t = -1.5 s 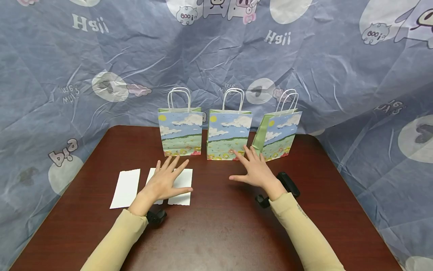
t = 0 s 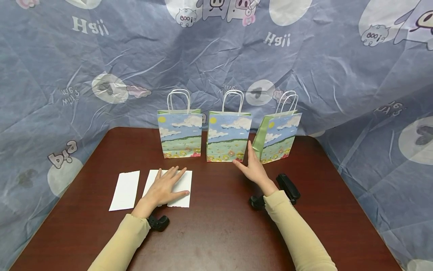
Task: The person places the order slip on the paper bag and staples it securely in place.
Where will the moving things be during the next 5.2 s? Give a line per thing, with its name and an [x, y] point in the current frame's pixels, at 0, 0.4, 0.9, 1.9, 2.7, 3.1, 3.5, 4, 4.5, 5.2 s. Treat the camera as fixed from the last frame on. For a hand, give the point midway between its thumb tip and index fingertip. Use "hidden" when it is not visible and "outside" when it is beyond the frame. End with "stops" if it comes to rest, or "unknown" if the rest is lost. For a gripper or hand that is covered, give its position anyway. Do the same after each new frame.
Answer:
landscape print paper bag: [228, 138] [228, 138] [228, 138] [228, 138] [228, 138] [228, 138] [226, 139] [226, 141] [225, 143] [224, 151]
white paper order slip: [180, 188] [180, 188] [180, 188] [180, 188] [180, 188] [183, 191] [183, 192] [184, 193] [185, 200] [191, 198]
right hand: [246, 150] [248, 150] [248, 151] [246, 151] [246, 153] [246, 154] [245, 156] [244, 160] [244, 163] [245, 170]

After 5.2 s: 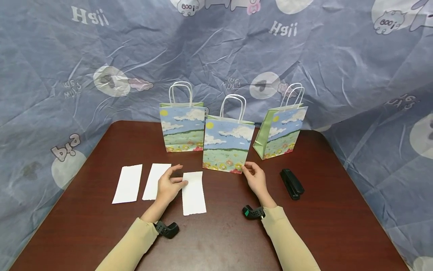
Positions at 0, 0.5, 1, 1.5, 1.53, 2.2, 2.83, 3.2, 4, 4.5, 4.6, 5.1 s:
landscape print paper bag: [227, 146] [228, 149] [227, 151] [226, 155] [226, 155] [226, 156] [221, 159] [221, 159] [221, 159] [220, 162] [220, 165] [220, 167]
white paper order slip: [194, 193] [196, 189] [203, 183] [208, 169] [209, 168] [217, 160] [214, 161] [214, 159] [216, 159] [219, 159] [219, 161] [221, 163]
left hand: [189, 174] [192, 171] [202, 165] [206, 157] [206, 156] [213, 149] [210, 149] [209, 148] [212, 147] stops
right hand: [248, 166] [249, 169] [248, 171] [247, 173] [247, 173] [247, 174] [244, 175] [243, 163] [250, 141] [242, 143] [241, 145] [239, 149]

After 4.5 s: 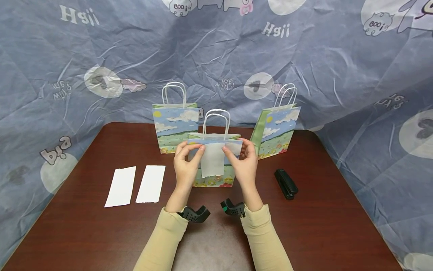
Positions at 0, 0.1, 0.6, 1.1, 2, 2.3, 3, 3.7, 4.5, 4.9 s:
landscape print paper bag: [214, 163] [214, 166] [214, 168] [213, 170] [212, 171] [212, 172] stops
left hand: [207, 147] [208, 147] [208, 149] [199, 144] [201, 144] [202, 145] [202, 148] [206, 152] stops
right hand: [236, 144] [234, 145] [233, 150] [233, 150] [236, 147] [234, 150] [234, 152] [235, 153] [234, 154] [238, 155]

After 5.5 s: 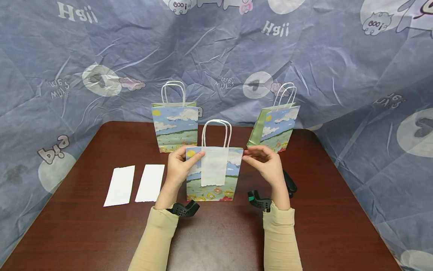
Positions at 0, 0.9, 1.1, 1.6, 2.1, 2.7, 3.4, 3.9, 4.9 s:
black stapler: [288, 182] [288, 182] [288, 182] [288, 182] [288, 182] [288, 182] [285, 183] [285, 181] [275, 172]
right hand: [251, 154] [267, 154] [270, 154] [280, 154] [288, 157] [289, 161] [286, 167] [286, 169] [280, 158]

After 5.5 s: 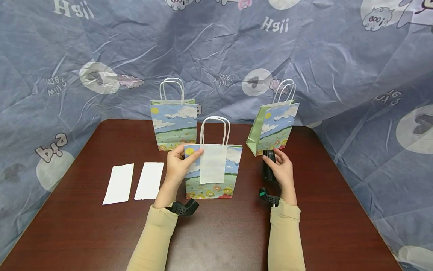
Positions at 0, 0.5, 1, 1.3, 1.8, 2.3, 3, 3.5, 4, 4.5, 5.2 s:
black stapler: [269, 166] [269, 160] [267, 157] [264, 156] [260, 155] [257, 153] [255, 145] [245, 139] [231, 136] [223, 132] [217, 133]
right hand: [275, 152] [275, 147] [273, 143] [269, 141] [264, 139] [261, 137] [256, 128] [246, 123] [230, 120] [223, 116] [213, 118]

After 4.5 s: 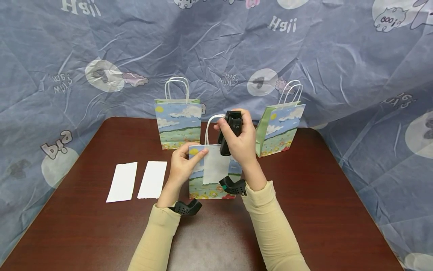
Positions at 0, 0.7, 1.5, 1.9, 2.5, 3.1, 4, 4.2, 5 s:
black stapler: [229, 133] [223, 133] [219, 135] [221, 136] [220, 137] [218, 138] stops
right hand: [229, 117] [219, 119] [217, 121] [217, 120] [217, 121] [214, 123] [234, 121] [243, 123] [230, 150]

